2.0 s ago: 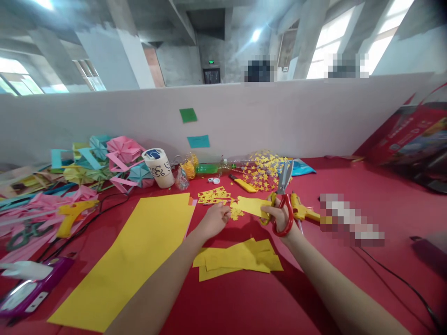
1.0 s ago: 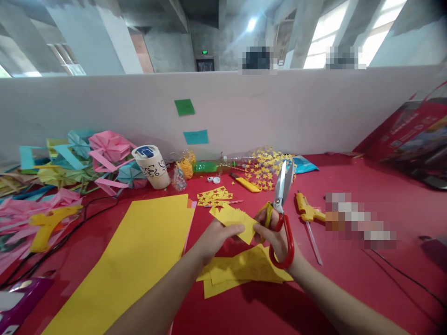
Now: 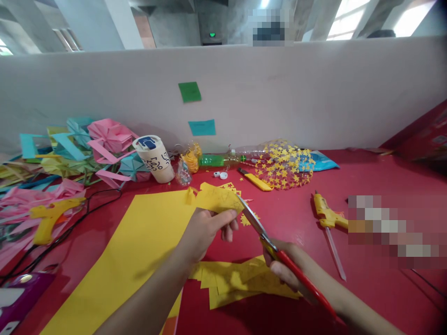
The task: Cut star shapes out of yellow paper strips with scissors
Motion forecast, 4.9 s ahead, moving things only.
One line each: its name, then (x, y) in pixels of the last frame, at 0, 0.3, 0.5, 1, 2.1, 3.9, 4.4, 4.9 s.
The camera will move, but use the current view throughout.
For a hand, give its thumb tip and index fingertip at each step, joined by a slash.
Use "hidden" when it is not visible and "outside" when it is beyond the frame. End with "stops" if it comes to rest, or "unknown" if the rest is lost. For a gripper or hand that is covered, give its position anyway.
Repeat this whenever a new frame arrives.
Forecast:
yellow paper strip with star cutouts: (217, 198) (216, 195) (217, 195) (216, 195) (214, 192) (216, 219) (214, 212) (227, 172)
left hand: (235, 211)/(236, 230) (239, 211)/(241, 223) (240, 211)/(241, 224) (240, 211)/(240, 230) (237, 211)/(238, 233) (242, 209)/(241, 237) (238, 209)/(241, 232) (230, 199)/(227, 205)
right hand: (267, 265)/(275, 269) (268, 264)/(277, 273) (264, 262)/(274, 272) (264, 260)/(276, 275) (263, 259)/(276, 274) (267, 256)/(277, 279) (265, 255)/(275, 273) (259, 261)/(276, 275)

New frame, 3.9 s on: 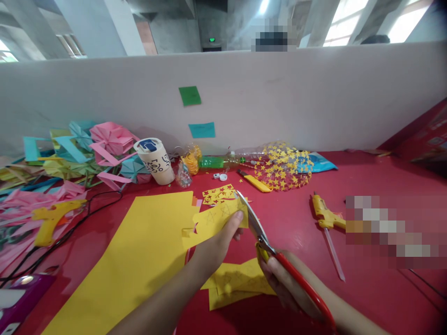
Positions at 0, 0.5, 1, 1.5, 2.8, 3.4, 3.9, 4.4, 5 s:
yellow paper strip with star cutouts: (215, 220) (213, 213) (226, 173) (228, 176) (229, 177) (228, 178) (217, 182) stops
left hand: (241, 210)/(240, 237) (237, 210)/(240, 232) (229, 200)/(226, 205) (229, 202)/(228, 209) (227, 203)/(225, 208) (227, 203)/(225, 209) (232, 208)/(230, 217) stops
right hand: (266, 255)/(275, 279) (263, 254)/(274, 273) (258, 261)/(275, 275) (259, 263)/(276, 278) (259, 261)/(277, 276) (258, 261)/(277, 275) (257, 265)/(276, 278) (259, 260)/(274, 275) (259, 259)/(276, 279)

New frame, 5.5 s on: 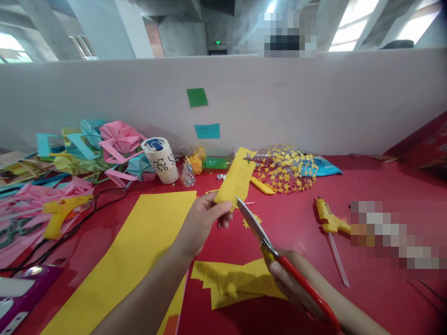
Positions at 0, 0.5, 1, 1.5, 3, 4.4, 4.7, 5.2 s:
yellow paper strip with star cutouts: (236, 179) (259, 192) (264, 204) (263, 204) (250, 184) (262, 214) (258, 216) (251, 216)
left hand: (231, 202)/(230, 209) (230, 201)/(228, 211) (233, 202)/(230, 212) (232, 202)/(229, 213) (236, 208)/(235, 222) (228, 198)/(227, 211) stops

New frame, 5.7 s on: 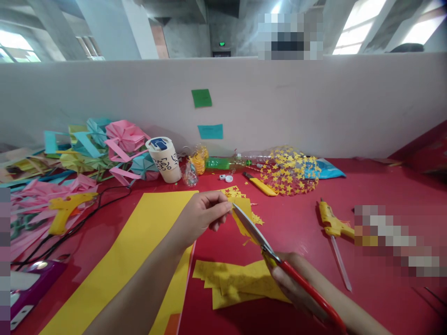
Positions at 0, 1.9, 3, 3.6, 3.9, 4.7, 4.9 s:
yellow paper strip with star cutouts: (244, 218) (267, 213) (265, 219) (250, 215) (237, 207) (232, 215) (233, 216)
left hand: (232, 204)/(225, 215) (238, 208)/(232, 222) (235, 206)/(233, 218) (239, 205)/(235, 217) (232, 200)/(230, 211) (230, 212)/(224, 221) (229, 214)/(222, 221)

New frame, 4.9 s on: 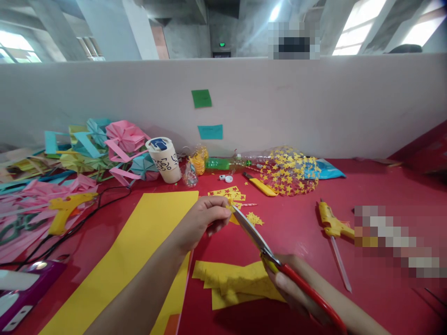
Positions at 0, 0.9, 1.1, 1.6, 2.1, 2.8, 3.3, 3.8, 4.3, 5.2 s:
red-handled scissors: (272, 256) (272, 258) (272, 257) (272, 257) (272, 254) (273, 254) (273, 256) (271, 255) (278, 244) (291, 227)
yellow paper strip with star cutouts: (233, 216) (231, 216) (230, 216) (229, 217) (230, 214) (236, 226) (226, 225) (237, 230) (241, 230) (263, 251)
left hand: (229, 214)/(222, 221) (228, 214)/(217, 223) (227, 215)/(215, 222) (227, 215)/(214, 222) (230, 206)/(225, 211) (235, 210)/(229, 220) (231, 213)/(226, 224) (237, 208)/(231, 220) (238, 208)/(233, 220) (260, 222)/(260, 233)

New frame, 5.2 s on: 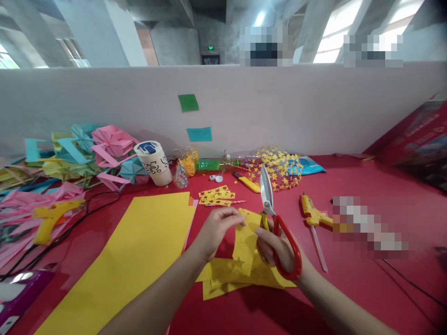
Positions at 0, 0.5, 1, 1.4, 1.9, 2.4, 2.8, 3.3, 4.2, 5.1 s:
red-handled scissors: (272, 218) (290, 211) (283, 215) (283, 214) (277, 213) (273, 224) (268, 229) (266, 223) (266, 230) (266, 232)
yellow paper strip with star cutouts: (247, 241) (263, 226) (257, 233) (257, 227) (247, 213) (226, 184) (229, 191) (227, 187) (233, 188) (234, 190)
left hand: (244, 215)/(244, 225) (239, 223)/(238, 232) (239, 215)/(232, 227) (241, 214)/(243, 220) (245, 213)/(244, 219) (227, 187)/(226, 193) (230, 191)/(229, 195) (231, 186)/(231, 191) (234, 188)/(234, 193) (235, 191)/(235, 197)
right hand: (255, 228)/(272, 255) (270, 216)/(284, 234) (264, 220)/(278, 242) (264, 218)/(277, 239) (267, 217)/(269, 232) (263, 235)/(275, 240) (259, 236)/(270, 246) (257, 229)/(269, 244) (261, 234)/(269, 251) (261, 236)/(269, 256)

